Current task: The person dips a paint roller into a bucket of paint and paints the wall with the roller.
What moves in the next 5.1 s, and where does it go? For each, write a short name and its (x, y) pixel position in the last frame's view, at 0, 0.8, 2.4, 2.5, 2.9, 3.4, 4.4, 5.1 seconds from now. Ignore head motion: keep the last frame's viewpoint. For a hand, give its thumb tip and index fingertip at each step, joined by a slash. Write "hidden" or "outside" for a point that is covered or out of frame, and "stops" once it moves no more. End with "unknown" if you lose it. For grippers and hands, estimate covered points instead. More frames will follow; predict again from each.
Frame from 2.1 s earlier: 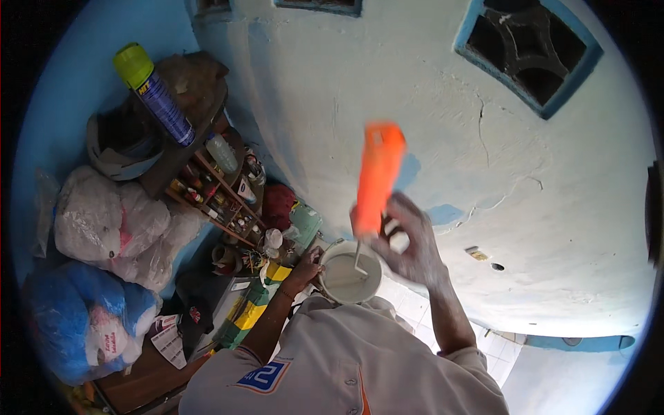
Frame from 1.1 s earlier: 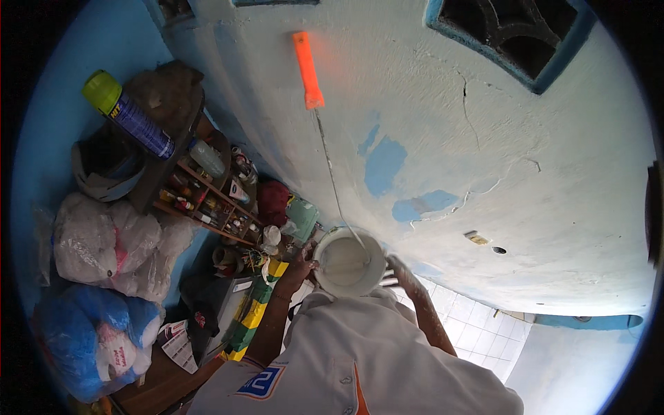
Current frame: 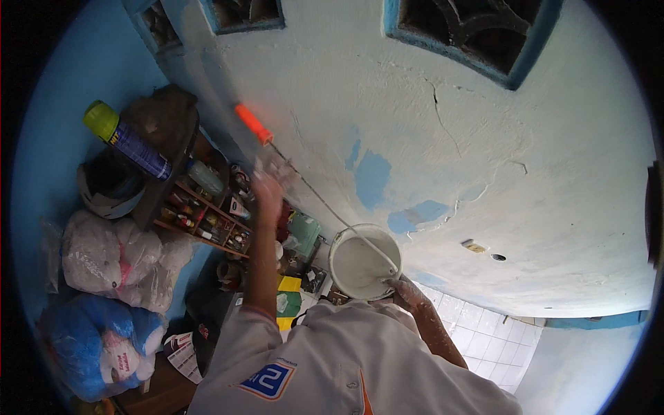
paint roller with orange handle: (303, 182) (274, 220) (287, 249) (284, 255) (294, 275) (299, 283) (292, 273) (305, 270)
small white paint bucket: (365, 262) (358, 272) (369, 272) (367, 274) (369, 282) (370, 285) (376, 265) (383, 243)
left hand: (255, 164)/(269, 155) (188, 149)/(201, 144) (167, 234)/(167, 208) (165, 241)/(164, 215) (181, 276)/(174, 259) (184, 282)/(176, 270) (189, 285)/(183, 272) (198, 319)/(188, 314)
right hand: (387, 280)/(381, 271) (383, 287)/(378, 277) (394, 286)/(388, 275) (393, 287)/(387, 276) (394, 295)/(395, 274) (397, 288)/(395, 278) (398, 278)/(394, 272) (407, 259)/(402, 255)

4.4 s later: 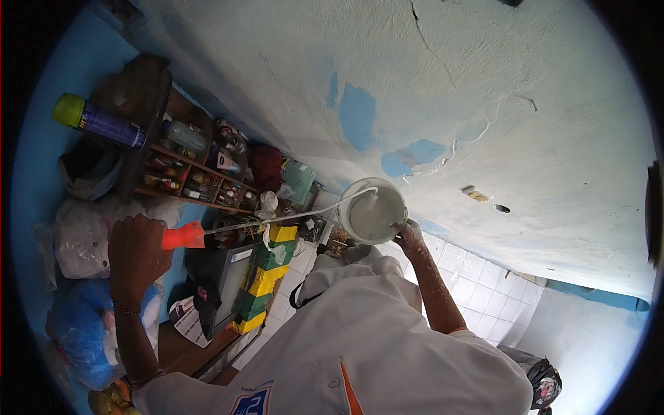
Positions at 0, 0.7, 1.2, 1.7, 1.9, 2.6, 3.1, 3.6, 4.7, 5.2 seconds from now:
paint roller with orange handle: (265, 222) (288, 218) (283, 215) (281, 218) (278, 219) (291, 197) (294, 185) (290, 171) hidden hidden
small white paint bucket: (372, 212) (379, 188) (375, 179) (373, 177) (373, 178) (371, 170) (375, 166) (372, 163) (325, 172) (336, 165)
left hand: (165, 244)/(158, 231) (182, 279)/(173, 274) (188, 284)/(181, 281) (188, 285)/(181, 281) (185, 286)/(179, 283) (197, 290)/(192, 292) (214, 295)/(208, 292) (244, 290)/(239, 289) unknown
right hand: (395, 227)/(391, 221) (404, 206)/(399, 202) (401, 199)/(396, 192) (401, 195)/(395, 190) (399, 196)/(394, 191) (399, 189)/(393, 183) (403, 186)/(396, 181) (402, 185)/(394, 177) (361, 205)/(359, 205) (362, 202)/(361, 201)

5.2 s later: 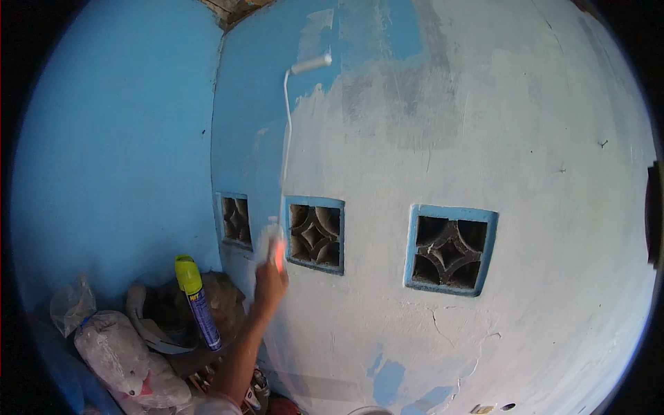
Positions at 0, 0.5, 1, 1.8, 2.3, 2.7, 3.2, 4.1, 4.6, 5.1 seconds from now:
paint roller with orange handle: (286, 151) (274, 138) (230, 84) (255, 144) (258, 122) (265, 86) (267, 119) (249, 116) (268, 197) (249, 97)
small white paint bucket: (370, 412) outside outside outside outside hidden hidden hidden outside outside
left hand: (280, 268)/(271, 238) (267, 241)/(256, 219) (228, 151)/(213, 146) (266, 250)/(250, 230) (274, 214)/(257, 196) (277, 155)/(262, 139) (279, 193)/(275, 190) (252, 188)/(241, 160) (276, 298)/(266, 274) (239, 175)/(237, 144)

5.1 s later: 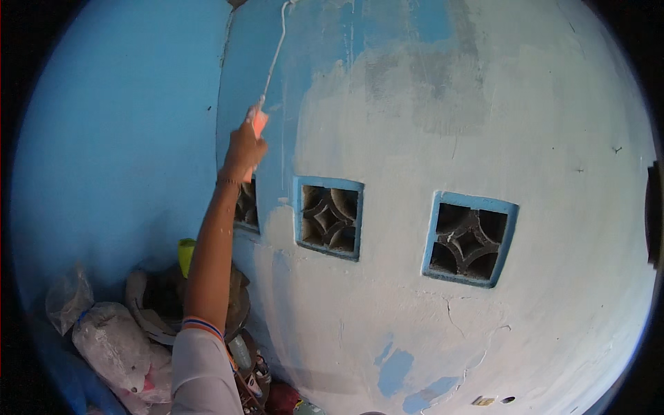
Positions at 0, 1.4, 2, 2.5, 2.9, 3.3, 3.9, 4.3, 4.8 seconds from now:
paint roller with orange handle: (272, 67) (296, 147) (315, 187) (328, 53) (324, 176) (345, 49) (340, 88) (377, 98) (379, 27)
left hand: (258, 149)/(256, 116) (286, 259)/(278, 234) (328, 301)/(315, 279) (312, 141)/(301, 110) (333, 297)/(322, 273) (323, 130)/(319, 95) (312, 202)/(308, 170) (348, 214)/(335, 185) (349, 131)/(346, 91)

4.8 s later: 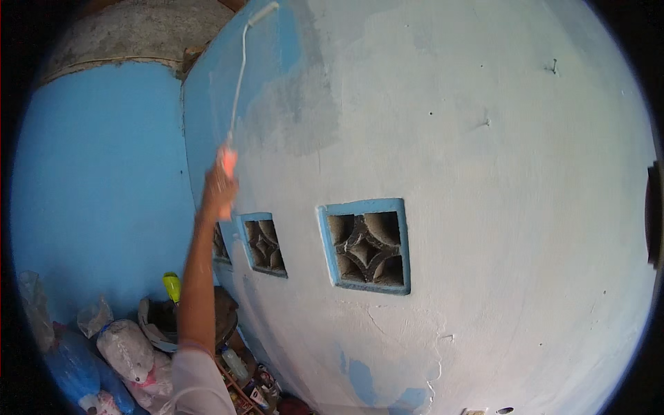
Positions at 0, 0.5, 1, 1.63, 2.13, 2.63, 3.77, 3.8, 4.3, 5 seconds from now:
paint roller with orange handle: (238, 91) (288, 224) (257, 60) (284, 137) (295, 207) (253, 78) (273, 206) (271, 232) (233, 128) (242, 199)
left hand: (239, 179)/(230, 151) (313, 337)/(297, 315) (258, 140)/(246, 108) (295, 245)/(277, 218) (323, 334)/(309, 310) (255, 160)/(244, 127) (289, 303)/(280, 282) (294, 334)/(286, 315) (246, 209)/(235, 183) (259, 292)/(250, 269)

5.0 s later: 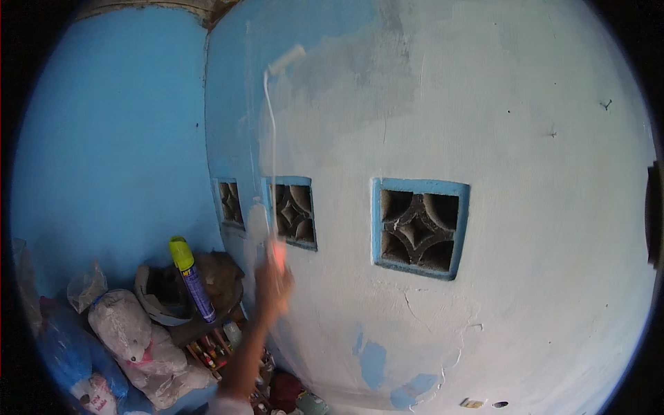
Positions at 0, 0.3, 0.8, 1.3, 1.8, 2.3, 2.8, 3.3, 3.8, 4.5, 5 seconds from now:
paint roller with orange handle: (274, 158) (259, 82) (266, 209) (253, 159) (273, 259) (258, 217) (271, 249) (267, 234) (258, 227) (272, 268) (272, 277)
left hand: (283, 265)/(276, 238) (258, 165)/(253, 132) (275, 310)/(269, 290) (258, 255)/(249, 231) (269, 349)/(262, 329) (263, 305)/(256, 288) (281, 331)/(272, 312) (276, 321)/(268, 302) (271, 318)/(263, 301) (284, 345)/(276, 330) (290, 351)/(282, 336)

